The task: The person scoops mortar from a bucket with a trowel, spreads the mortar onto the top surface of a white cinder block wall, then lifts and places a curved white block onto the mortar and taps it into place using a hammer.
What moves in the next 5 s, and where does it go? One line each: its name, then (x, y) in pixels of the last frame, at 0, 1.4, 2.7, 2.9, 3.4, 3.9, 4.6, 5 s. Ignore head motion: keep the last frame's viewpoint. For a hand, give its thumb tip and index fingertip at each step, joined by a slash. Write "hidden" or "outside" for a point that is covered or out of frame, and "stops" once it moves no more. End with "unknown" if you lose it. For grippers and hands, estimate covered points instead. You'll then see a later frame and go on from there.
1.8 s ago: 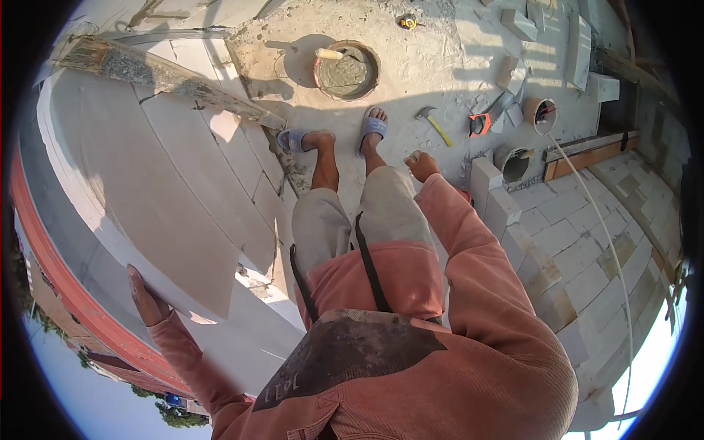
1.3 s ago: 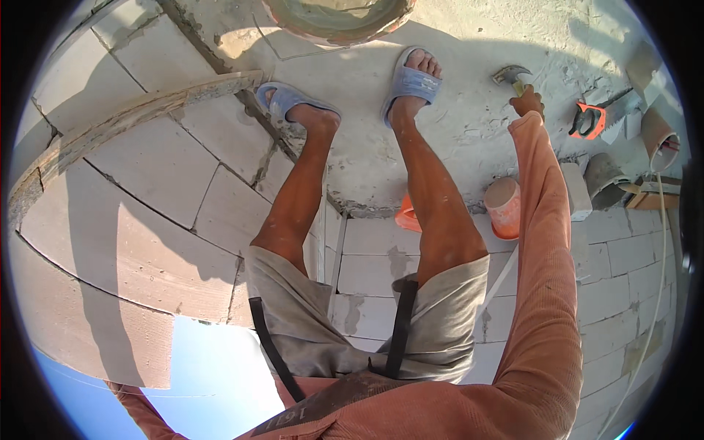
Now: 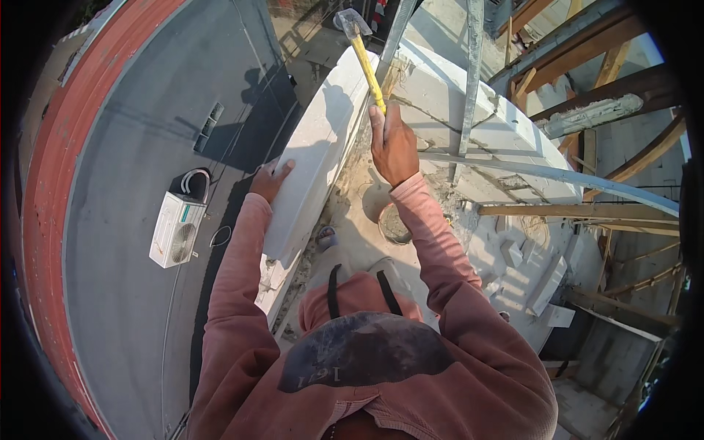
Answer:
claw hammer with yellow handle: (365, 64) (314, 193) (320, 251) (323, 247) (332, 115) (326, 137) (419, 205) (464, 263)
left hand: (294, 159)/(281, 155) (261, 222)/(263, 210) (263, 186)/(276, 195) (267, 183)/(282, 191) (293, 162)/(290, 146) (293, 162)/(289, 145) (289, 162)/(282, 151) (273, 212)/(262, 205)
right hand: (376, 113)/(385, 118) (335, 223)/(344, 219) (316, 249)/(316, 257) (322, 248)/(320, 257) (342, 170)/(350, 177) (338, 178)/(350, 183) (424, 231)/(417, 244) (456, 263)/(458, 265)

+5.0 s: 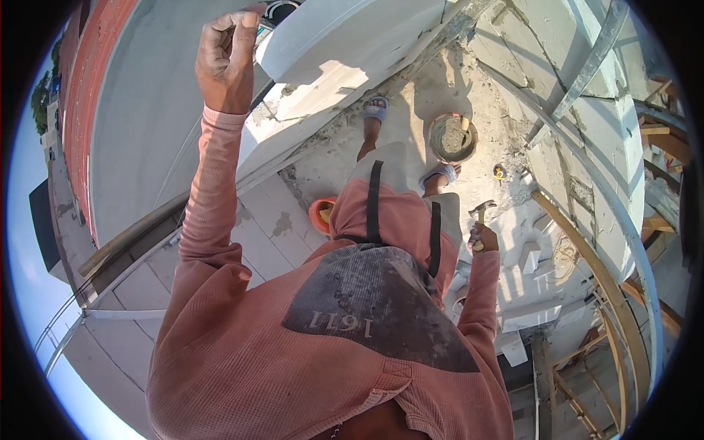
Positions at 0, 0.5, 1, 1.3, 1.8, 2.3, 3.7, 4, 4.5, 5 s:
claw hammer with yellow handle: (481, 221) (474, 197) stops
trowel with wooden handle: (466, 131) (466, 131) (466, 131) (466, 131) (456, 145) (472, 142) (484, 177) (468, 147) (491, 179) (457, 149)
round bucket of mortar: (452, 137) (452, 137) (452, 137) (452, 137) (452, 137) (452, 137) (452, 137) (454, 134) (453, 134) (403, 148)
left hand: (257, 23)/(254, 15) (378, 230)/(373, 223) (406, 240)/(396, 232) (408, 238)/(401, 225) (421, 236)/(411, 229) (419, 238)/(408, 232) (427, 159)/(412, 154) (435, 132)/(426, 136) (447, 133)/(450, 147) (396, 148)/(401, 156)
right hand: (474, 215)/(474, 219) (478, 204)/(481, 209) (472, 207)/(479, 203) (462, 122)/(477, 110) (458, 151)/(462, 154) (474, 144)/(480, 141) (497, 203)/(501, 194) (478, 167)/(479, 180) (500, 199)/(503, 208) (464, 171)/(467, 176)

